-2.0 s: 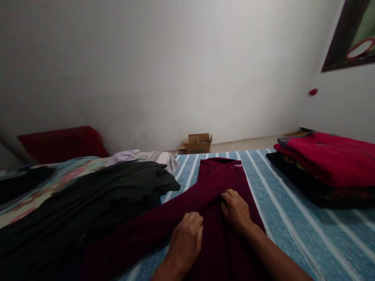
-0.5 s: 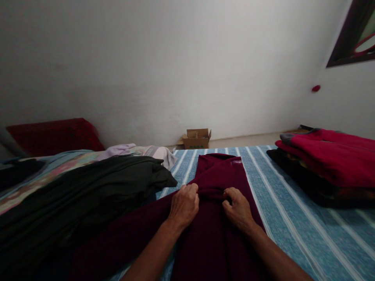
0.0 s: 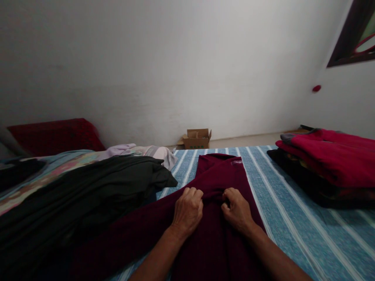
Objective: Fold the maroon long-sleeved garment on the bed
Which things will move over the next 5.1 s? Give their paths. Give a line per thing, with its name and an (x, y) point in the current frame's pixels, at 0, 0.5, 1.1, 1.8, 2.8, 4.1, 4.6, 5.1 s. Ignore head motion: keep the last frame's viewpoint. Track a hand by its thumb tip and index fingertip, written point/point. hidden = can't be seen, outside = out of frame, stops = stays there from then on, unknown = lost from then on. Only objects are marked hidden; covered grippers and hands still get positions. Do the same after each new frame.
maroon long-sleeved garment: (212, 212) (214, 215) (211, 216) (210, 212) (211, 213) (207, 211) (207, 208) (207, 204)
left hand: (198, 199)/(202, 200) (201, 214)/(202, 213) (140, 217)/(143, 212) (139, 179)/(139, 183) (143, 190)/(144, 191) (143, 186)/(141, 188) (145, 192)/(142, 197) (143, 193)/(142, 199)
right hand: (228, 204)/(224, 202) (228, 205)/(225, 205) (228, 207)/(226, 207) (228, 209)/(223, 209) (224, 198)/(221, 199) (221, 200)/(223, 207) (216, 190)/(219, 196) (217, 165)/(220, 164)

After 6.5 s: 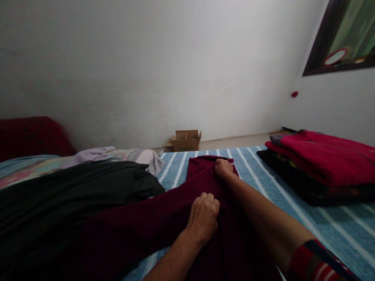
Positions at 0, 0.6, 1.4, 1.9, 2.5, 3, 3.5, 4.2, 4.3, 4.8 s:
maroon long-sleeved garment: (211, 212) (210, 212) (215, 213) (216, 214) (215, 214) (218, 214) (215, 219) (204, 235) (202, 236) (202, 237)
left hand: (210, 211)/(216, 212) (216, 216)/(222, 216) (208, 212)/(215, 204) (206, 209)/(213, 208) (205, 207)/(211, 207) (210, 214)/(217, 208) (209, 219)/(215, 215) (98, 240)/(100, 232) (99, 242)/(104, 233) (103, 252)/(109, 238)

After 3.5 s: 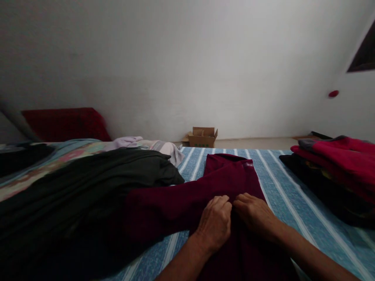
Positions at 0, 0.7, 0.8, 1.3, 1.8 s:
maroon long-sleeved garment: (231, 212) (220, 224) (218, 225) (218, 226) (218, 229)
left hand: (225, 211)/(231, 208) (133, 209)/(134, 204) (134, 211)/(136, 205) (136, 219)/(140, 210) (132, 223)/(129, 224)
right hand: (237, 208)/(237, 213) (236, 214)/(226, 206) (236, 215)/(223, 204) stops

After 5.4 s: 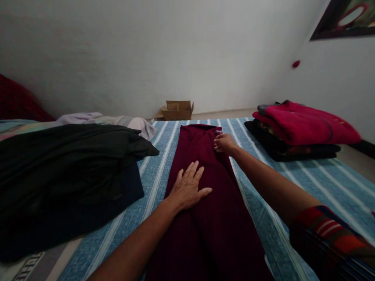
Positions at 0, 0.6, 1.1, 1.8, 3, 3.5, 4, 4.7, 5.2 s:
maroon long-sleeved garment: hidden (205, 209) (203, 191) (203, 187) (204, 202) (204, 202) (204, 202) (204, 202) (205, 196)

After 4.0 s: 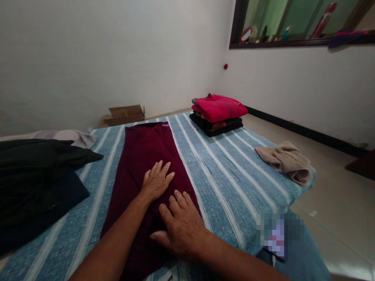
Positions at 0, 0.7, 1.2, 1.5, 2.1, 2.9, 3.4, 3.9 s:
left hand: (172, 173)/(169, 163) (176, 179)/(170, 166) (175, 182)/(171, 167) (174, 182)/(172, 168) unknown
right hand: (150, 239)/(161, 205) (149, 243)/(157, 211) (172, 162)/(170, 166) (168, 161)/(169, 163) (173, 160)/(170, 164) (171, 162)/(171, 165) (173, 163)/(172, 167) (174, 159)/(175, 164)

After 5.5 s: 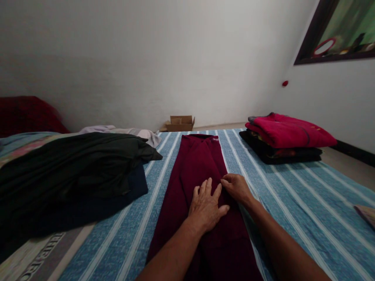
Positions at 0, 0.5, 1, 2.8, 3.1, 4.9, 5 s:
left hand: (229, 207)/(221, 184) (229, 207)/(222, 186) (229, 206)/(222, 184) (230, 209)/(226, 199) (233, 215)/(232, 204) (232, 215)/(228, 199) (230, 210)/(225, 196)
right hand: (222, 180)/(221, 184) (226, 183)/(224, 187) (226, 181)/(225, 186) (241, 244)/(243, 251) (220, 183)/(222, 190) unknown

